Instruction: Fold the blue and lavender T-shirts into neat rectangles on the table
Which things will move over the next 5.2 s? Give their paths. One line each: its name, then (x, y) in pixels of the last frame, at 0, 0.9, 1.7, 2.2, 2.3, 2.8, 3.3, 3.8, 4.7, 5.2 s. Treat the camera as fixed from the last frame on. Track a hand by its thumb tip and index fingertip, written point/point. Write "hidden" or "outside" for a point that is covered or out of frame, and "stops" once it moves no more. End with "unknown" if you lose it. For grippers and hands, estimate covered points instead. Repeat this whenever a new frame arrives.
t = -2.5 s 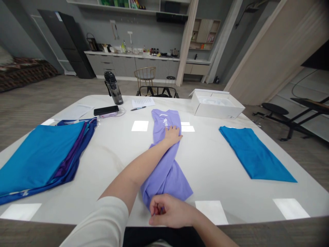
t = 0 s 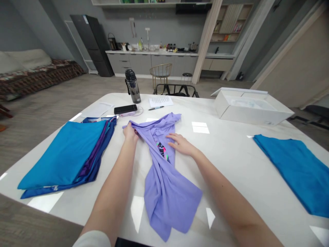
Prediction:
lavender T-shirt: (164, 165) (163, 162) (176, 154) (177, 155) (177, 155) (177, 155) (179, 155) (180, 154) (187, 148) (186, 146)
left hand: (132, 121)/(130, 122) (158, 139)/(153, 126) (159, 139)/(151, 128) (160, 134)/(155, 126) (159, 135)/(155, 127) (138, 129)/(141, 127) (141, 132)/(138, 126) (160, 134)/(156, 127) (167, 122)/(162, 117) (166, 121)/(162, 116)
right hand: (168, 143)/(166, 137) (155, 126)/(157, 128) (237, 137)/(240, 138) (219, 138)/(223, 133) (222, 138)/(222, 131) (225, 134)/(234, 134) (238, 133)/(234, 127) (208, 127)/(209, 123) (197, 123)/(203, 118) (199, 126)/(197, 125)

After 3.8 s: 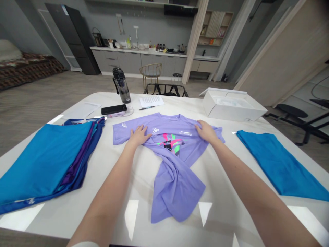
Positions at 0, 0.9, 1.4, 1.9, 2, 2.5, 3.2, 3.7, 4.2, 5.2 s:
lavender T-shirt: (172, 153) (178, 146) (178, 145) (177, 143) (177, 144) (177, 144) (172, 149) (170, 157) (173, 156) (176, 160)
left hand: (151, 134)/(148, 127) (158, 121)/(153, 117) (157, 121)/(153, 116) (158, 122)/(159, 120) (164, 126)/(167, 124) (180, 164)/(178, 164) (152, 188)/(162, 175) (141, 202)/(142, 201) (154, 215)/(158, 193) (161, 218)/(164, 196)
right hand: (197, 125)/(198, 121) (187, 122)/(192, 117) (189, 125)/(187, 123) (183, 144)/(182, 135) (182, 143)/(182, 135) (183, 142)/(182, 134) (180, 170)/(175, 165) (194, 176)/(195, 171) (198, 199)/(193, 197) (210, 226)/(204, 206)

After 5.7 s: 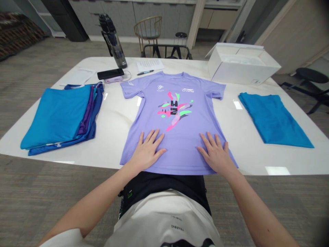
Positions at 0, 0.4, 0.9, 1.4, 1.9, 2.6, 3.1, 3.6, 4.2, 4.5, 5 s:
lavender T-shirt: (175, 115) (174, 116) (173, 118) (172, 122) (172, 122) (173, 120) (173, 119) (172, 120) (172, 119) (172, 119) (170, 122)
left hand: (164, 150)/(164, 135) (161, 118)/(159, 110) (158, 103)/(156, 95) (150, 88)/(146, 86) (150, 88)/(145, 85) (150, 86)/(145, 84) (172, 87)/(170, 82) (172, 89)/(170, 85) unknown
right hand: (198, 147)/(201, 134) (193, 119)/(193, 111) (206, 97)/(209, 95) (217, 92)/(221, 95) (224, 87)/(224, 86) (187, 84)/(192, 81) unknown

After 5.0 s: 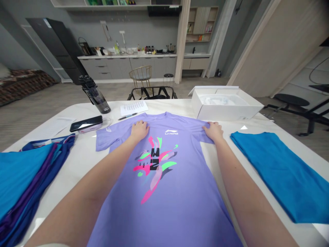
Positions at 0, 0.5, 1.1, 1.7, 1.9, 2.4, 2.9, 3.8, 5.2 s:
lavender T-shirt: (156, 174) (154, 174) (156, 174) (149, 169) (152, 169) (152, 170) (153, 171) (151, 172) (144, 184)
left hand: (149, 126)/(147, 125) (172, 116)/(173, 113) (170, 113)/(171, 112) (142, 107)/(145, 109) (138, 122)/(138, 120) (133, 121)/(134, 121) (135, 124)/(136, 119) (149, 145)/(151, 136) (169, 173)/(178, 169)
right hand: (203, 126)/(208, 122) (203, 128)/(206, 128) (193, 115)/(194, 117) (142, 120)/(142, 118) (166, 117)/(164, 115) (170, 110)/(169, 112) (165, 112)/(166, 111) (160, 152)/(161, 142) (207, 233)/(209, 229)

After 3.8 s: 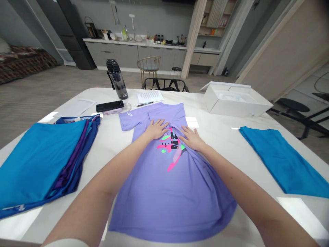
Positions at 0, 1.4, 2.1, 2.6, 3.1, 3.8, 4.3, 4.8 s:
lavender T-shirt: (169, 153) (167, 160) (163, 167) (163, 168) (162, 172) (162, 181) (161, 173) (161, 170)
left hand: (168, 130)/(169, 123) (189, 153)/(195, 151) (176, 161)/(178, 161) (169, 187)/(172, 187) (176, 236)/(179, 230) (179, 246)/(181, 244) outside/(166, 246) (169, 230)/(171, 218)
right hand: (179, 136)/(178, 129) (220, 195)/(221, 194) (189, 242)/(179, 235) outside/(181, 244) outside/(190, 239) (192, 235)/(190, 221) outside/(200, 240) (196, 220)/(199, 214)

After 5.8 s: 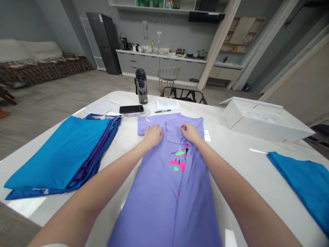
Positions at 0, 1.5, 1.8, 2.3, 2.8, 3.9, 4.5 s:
lavender T-shirt: (172, 172) (178, 166) (177, 165) (179, 166) (180, 168) (186, 164) (185, 164)
left hand: (162, 133)/(162, 130) (196, 140)/(189, 133) (188, 138)/(187, 138) (204, 132)/(204, 133) (190, 150)/(188, 140) (191, 149)/(187, 140) (171, 152)/(168, 143)
right hand: (182, 129)/(180, 128) (188, 116)/(188, 119) (181, 120)/(182, 121) (187, 117)/(186, 117) (192, 130)/(194, 126) (190, 141)/(192, 135) (191, 143)/(191, 139)

